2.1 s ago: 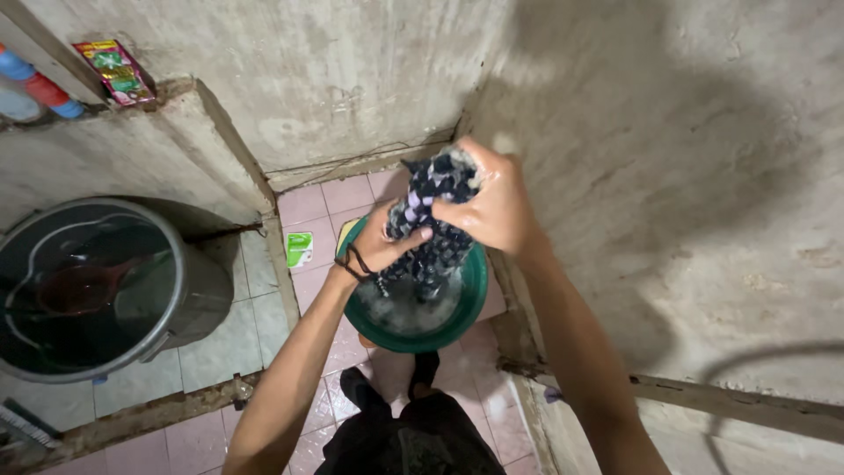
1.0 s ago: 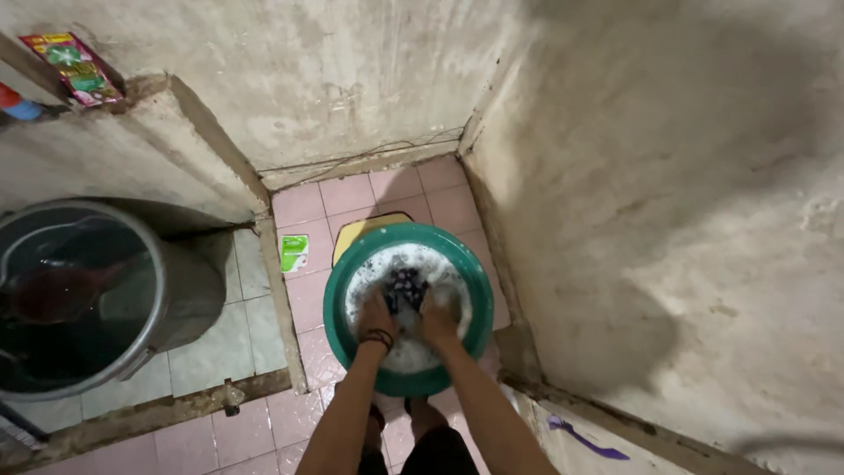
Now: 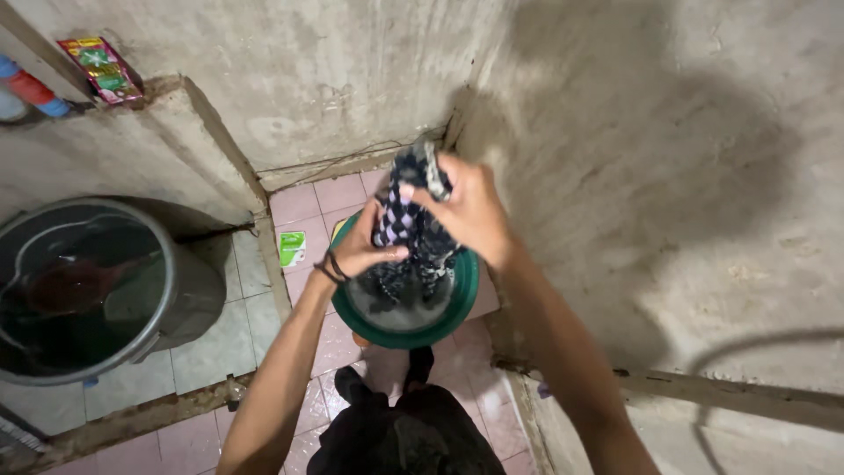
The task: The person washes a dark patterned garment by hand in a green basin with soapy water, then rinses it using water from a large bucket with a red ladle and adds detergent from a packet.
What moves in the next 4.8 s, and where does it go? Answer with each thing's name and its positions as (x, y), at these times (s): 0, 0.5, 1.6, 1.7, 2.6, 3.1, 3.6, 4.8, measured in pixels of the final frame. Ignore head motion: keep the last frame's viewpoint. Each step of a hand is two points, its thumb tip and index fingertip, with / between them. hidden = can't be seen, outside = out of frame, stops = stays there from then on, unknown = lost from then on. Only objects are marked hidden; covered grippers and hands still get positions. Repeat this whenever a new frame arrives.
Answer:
dark patterned garment: (414, 224) (417, 223) (393, 273) (395, 274) (409, 232) (419, 195) (396, 245) (391, 240)
left hand: (407, 255)/(396, 199) (388, 207)/(389, 192) (393, 299)/(383, 276) (393, 279)/(380, 270) (404, 311)/(402, 246) (401, 246)/(389, 225) (398, 248)/(391, 231) (385, 229)/(389, 216)
right hand: (403, 186)/(403, 166) (430, 185)/(430, 163) (409, 289)/(413, 261) (410, 277)/(413, 251) (420, 223)/(408, 191) (459, 178)/(452, 150) (423, 264)/(438, 231) (395, 258)/(396, 224)

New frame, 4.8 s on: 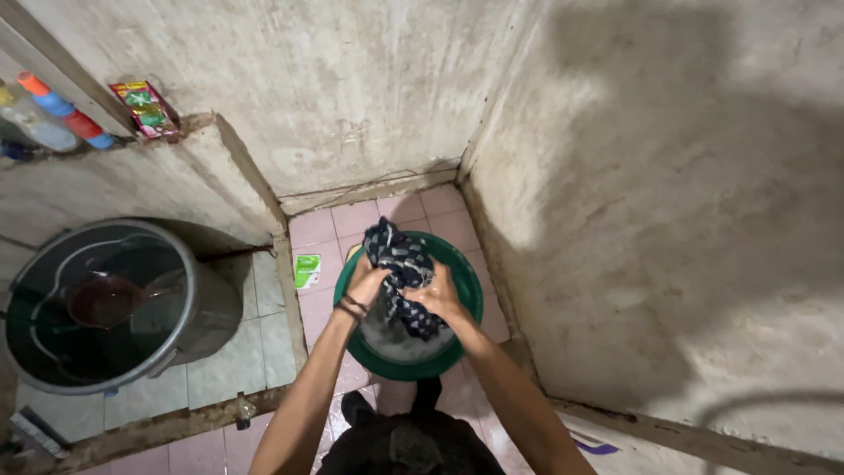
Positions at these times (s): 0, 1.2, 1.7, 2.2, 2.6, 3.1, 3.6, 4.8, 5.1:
dark patterned garment: (402, 274) (414, 289) (415, 268) (416, 272) (416, 279) (418, 279) (414, 275) (389, 281) (328, 317)
left hand: (396, 264)/(401, 251) (405, 313)/(402, 265) (414, 281)/(388, 242) (414, 285)/(402, 250) (410, 294)/(402, 271) (400, 275)/(387, 250) (399, 271)/(395, 255) (335, 268)/(349, 252) (268, 322)/(278, 301)
right hand: (404, 292)/(408, 260) (426, 312)/(421, 267) (459, 255)/(427, 248) (448, 256)/(430, 253) (451, 262)/(442, 261) (439, 251)/(443, 245) (411, 270)/(432, 244) (373, 278)/(404, 254) (293, 333)/(336, 287)

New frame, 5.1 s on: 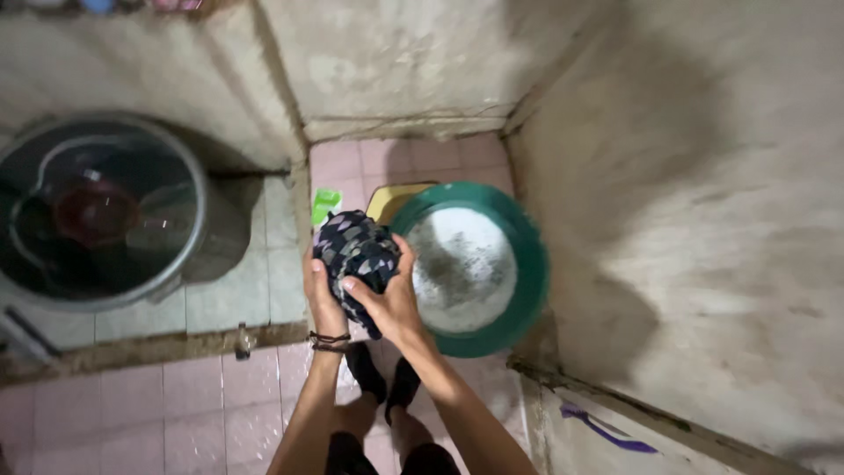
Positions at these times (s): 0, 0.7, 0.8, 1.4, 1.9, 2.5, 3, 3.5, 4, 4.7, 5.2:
dark patterned garment: (356, 260) (355, 337) (358, 329) (354, 297) (327, 279) stops
green plastic basin: (462, 269) (462, 269) (462, 269) (462, 269) (462, 269) (461, 272) (484, 374) outside outside outside outside
left hand: (314, 261)/(322, 237) (310, 311)/(307, 306) (312, 304)/(309, 297) (334, 303)/(330, 283) (348, 257)/(361, 255) (401, 223)/(390, 221) (435, 312)/(425, 312) (465, 465)/(445, 458) outside outside outside
right hand: (347, 279)/(395, 234) (324, 313)/(344, 300) (327, 306)/(346, 294) (340, 293)/(350, 275) (461, 368)/(457, 358) (513, 329)/(510, 335) (529, 452)/(522, 460) outside outside outside outside

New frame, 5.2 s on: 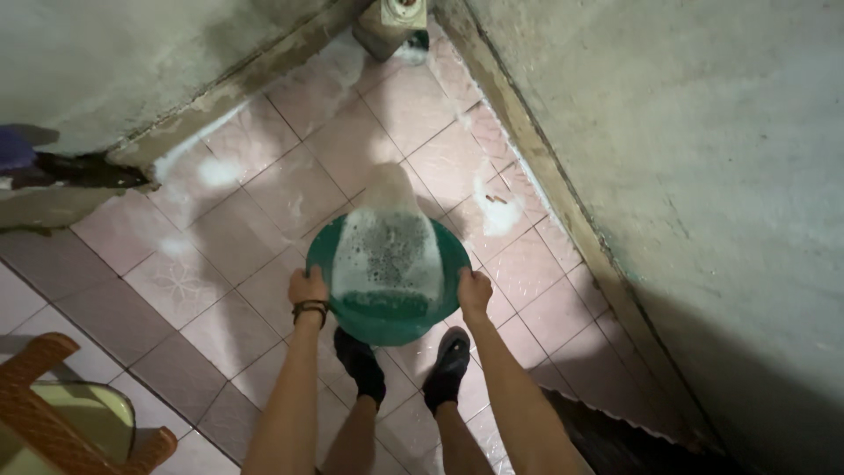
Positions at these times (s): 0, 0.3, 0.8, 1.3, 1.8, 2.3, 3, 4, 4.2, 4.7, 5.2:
green plastic basin: (388, 277) (392, 259) (406, 247) (415, 247) (416, 247) (402, 242) (259, 343) outside outside outside outside
left hand: (315, 266)/(312, 280) (320, 240)/(321, 258) (331, 210)/(335, 217) (343, 210)/(342, 215) (343, 214)/(341, 219) (328, 232)/(333, 241) (171, 425)/(183, 436) outside outside outside outside
right hand: (463, 267)/(465, 277) (465, 244)/(463, 251) (480, 208)/(478, 213) (485, 199)/(487, 204) (485, 200)/(485, 204) (472, 228)/(469, 231) (348, 302)/(351, 302) outside outside outside outside

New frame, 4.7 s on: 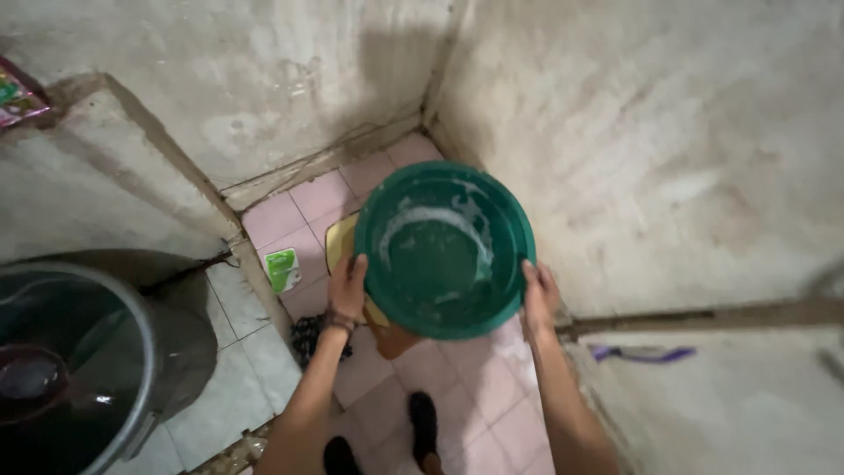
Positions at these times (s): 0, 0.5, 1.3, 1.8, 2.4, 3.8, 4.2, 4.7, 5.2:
dark patterned garment: (311, 339) (311, 339) (337, 347) (331, 357) (313, 311) (417, 237) (428, 235) stops
red plastic ladle: (29, 380) (29, 380) (29, 380) (29, 380) (29, 380) (29, 380) (29, 380) (29, 380) (49, 337)
left hand: (362, 259)/(362, 254) (314, 387)/(318, 384) (330, 352)/(309, 345) (303, 358)/(300, 359) (251, 316)/(255, 303) (406, 254)/(388, 233) (242, 330)/(216, 310) (108, 422)/(98, 416) (121, 392)/(105, 393)
right hand: (532, 267)/(529, 262) (392, 394)/(402, 387) (325, 354)/(341, 334) (332, 351)/(329, 347) (336, 308)/(331, 284) (439, 247)/(452, 221) (267, 298)/(262, 272) (147, 386)/(139, 365) (123, 358)/(138, 348)

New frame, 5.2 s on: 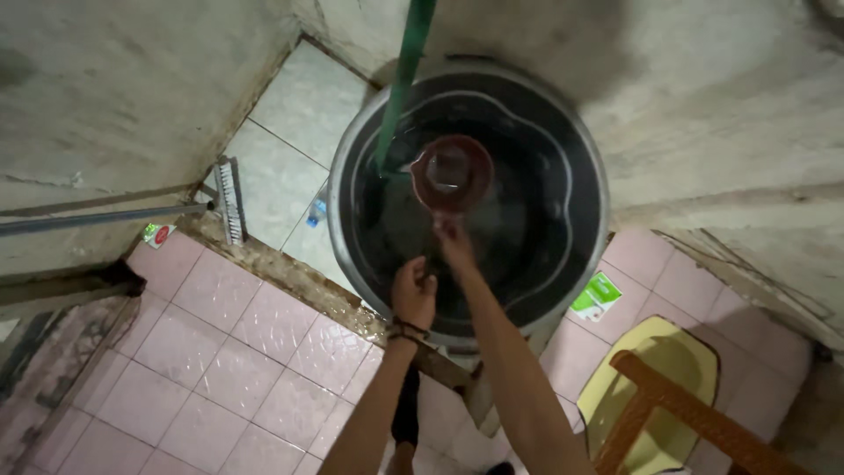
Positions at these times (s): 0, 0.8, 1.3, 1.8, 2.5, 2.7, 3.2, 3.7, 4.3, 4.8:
red plastic ladle: (451, 174) (449, 222) outside outside outside outside outside outside outside outside
left hand: (431, 277)/(421, 258) (432, 316)/(431, 302) (578, 372)/(579, 357) outside outside outside outside outside outside outside
right hand: (437, 227)/(443, 224) (462, 253)/(459, 259) (724, 372)/(708, 395) outside outside outside outside outside outside outside

